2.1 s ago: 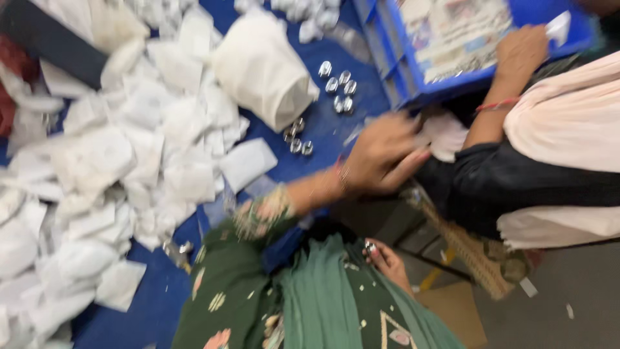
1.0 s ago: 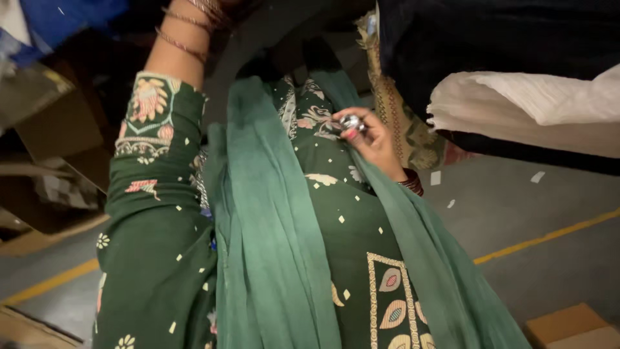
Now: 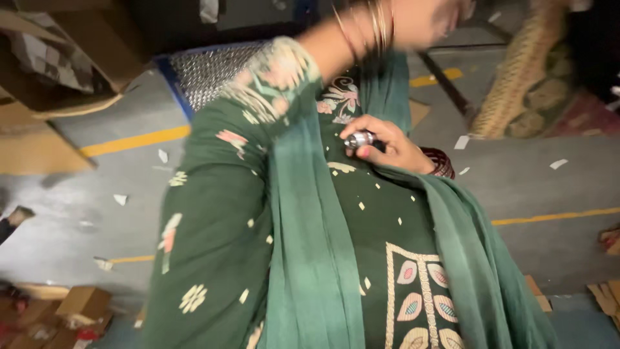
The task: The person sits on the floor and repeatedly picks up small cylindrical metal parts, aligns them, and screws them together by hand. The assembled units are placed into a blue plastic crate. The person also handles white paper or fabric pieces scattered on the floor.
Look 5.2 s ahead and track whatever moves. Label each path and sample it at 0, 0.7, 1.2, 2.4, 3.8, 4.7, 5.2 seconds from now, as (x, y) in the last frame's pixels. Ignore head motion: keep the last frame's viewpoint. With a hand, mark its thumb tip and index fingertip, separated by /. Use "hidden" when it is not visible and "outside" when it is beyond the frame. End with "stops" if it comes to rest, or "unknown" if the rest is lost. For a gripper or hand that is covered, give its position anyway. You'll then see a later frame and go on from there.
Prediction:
chrome cylindrical valve body: (359, 140) (341, 153) (353, 130) outside outside outside outside
left hand: (455, 33)/(459, 34) (319, 133)/(311, 132) (224, 123)/(221, 121) unknown
right hand: (357, 153)/(346, 138) (336, 163)/(327, 148) (346, 140)/(340, 121) outside outside outside outside

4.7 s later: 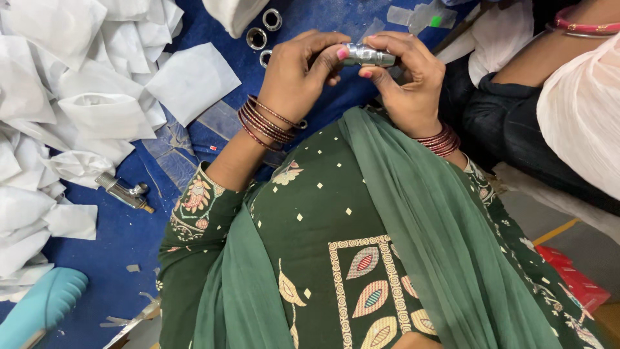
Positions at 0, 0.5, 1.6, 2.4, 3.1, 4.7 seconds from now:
chrome cylindrical valve body: (376, 57) (376, 58) (369, 68) (374, 73) (379, 62) (371, 85)
short chrome sleeve: (349, 53) (350, 55) (348, 66) (347, 68) (339, 67) (346, 85)
left hand: (343, 49)/(347, 44) (342, 49)/(344, 47) (349, 65)/(354, 58) (354, 86)/(354, 48) (350, 83)/(351, 49) (346, 93)/(351, 69)
right hand: (358, 69)/(371, 39) (360, 71)/(372, 45) (363, 73)/(371, 57) (362, 81)/(368, 60) (369, 77)/(378, 45) (357, 98)/(360, 69)

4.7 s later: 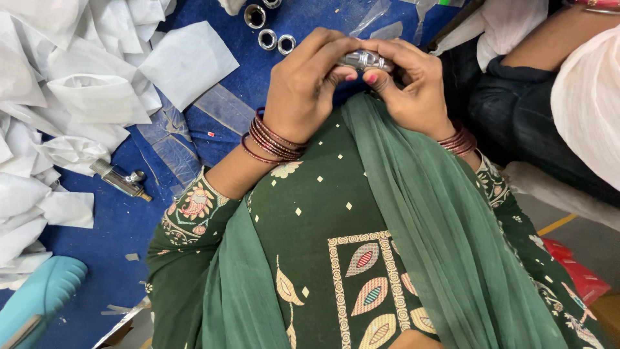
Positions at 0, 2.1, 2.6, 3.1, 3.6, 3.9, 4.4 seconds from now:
right hand: (361, 75)/(364, 43) outside outside unknown

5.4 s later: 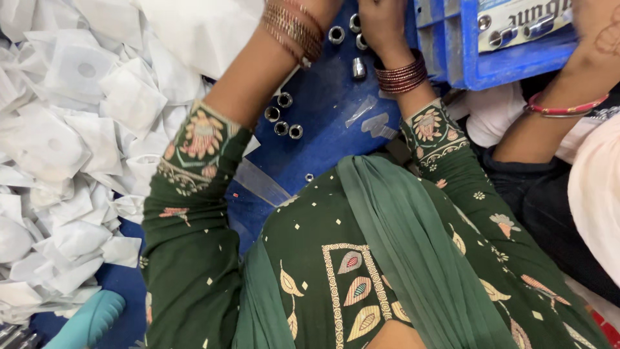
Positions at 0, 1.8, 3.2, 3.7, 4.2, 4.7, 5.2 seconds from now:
long chrome valve body: hidden (394, 107) (396, 109) (402, 110) (396, 110) (388, 113) (357, 86)
chrome threaded connector: hidden hidden hidden (367, 94) (354, 104) (335, 94) (333, 100)

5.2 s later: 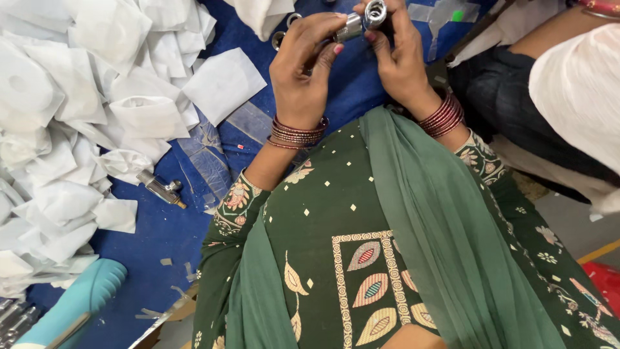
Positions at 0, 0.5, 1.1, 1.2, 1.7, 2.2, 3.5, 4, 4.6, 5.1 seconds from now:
long chrome valve body: (374, 14) (349, 25) (339, 35) (337, 36) (338, 37) (342, 36) (353, 27) (367, 25) (399, 9) (380, 24)
chrome threaded connector: (350, 26) (330, 22) (321, 34) (321, 34) hidden hidden (325, 17) outside outside outside
left hand: (338, 47)/(339, 21) (327, 32)/(321, 8) (318, 39)/(313, 21) (317, 40)/(317, 20) (322, 45)/(329, 21) (329, 43)/(334, 20) (323, 26)/(326, 2) (339, 12)/(341, 2) (371, 3)/outside outside
right hand: (370, 25)/(369, 6) (346, 41)/(346, 7) (335, 47)/(333, 18) (334, 47)/(333, 18) (336, 47)/(334, 20) (336, 47)/(336, 20) (352, 46)/(363, 3) (386, 54)/(375, 25) (408, 39)/outside (404, 26)/(370, 12)

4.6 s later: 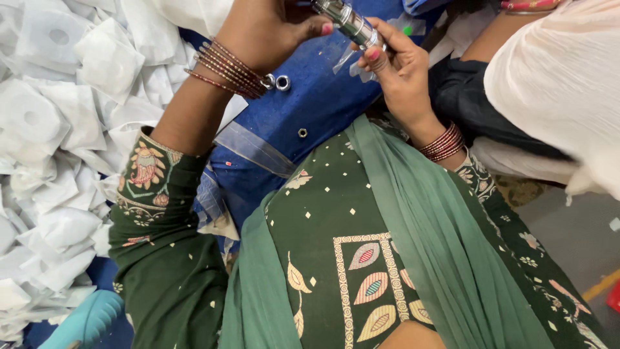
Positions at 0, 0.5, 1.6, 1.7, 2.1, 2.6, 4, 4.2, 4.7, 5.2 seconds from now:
long chrome valve body: (356, 29) (344, 45) (369, 62) (367, 62) (363, 67) (361, 62) (369, 45) (378, 37) (366, 31) (376, 21)
chrome threaded connector: (329, 8) (323, 22) (345, 54) (343, 53) (335, 59) (334, 58) (336, 42) (329, 46) (336, 47) (348, 27)
left hand: (330, 26)/(328, 4) (316, 6)/(310, 18) (336, 67)/(348, 36) (339, 63)/(348, 37) (343, 54)/(342, 46) (339, 33)/(343, 47) (339, 20)/(335, 54) (319, 10)/(333, 47) (337, 55)/(343, 27) (324, 34)/(331, 33)
right hand: (368, 53)/(364, 21) (363, 43)/(335, 37) (353, 73)/(365, 42) (349, 75)/(362, 41) (344, 83)/(354, 46) (345, 75)/(351, 37) (349, 62)/(355, 28) (366, 39)/(366, 19) (361, 41)/(349, 29) (348, 36)/(352, 15)

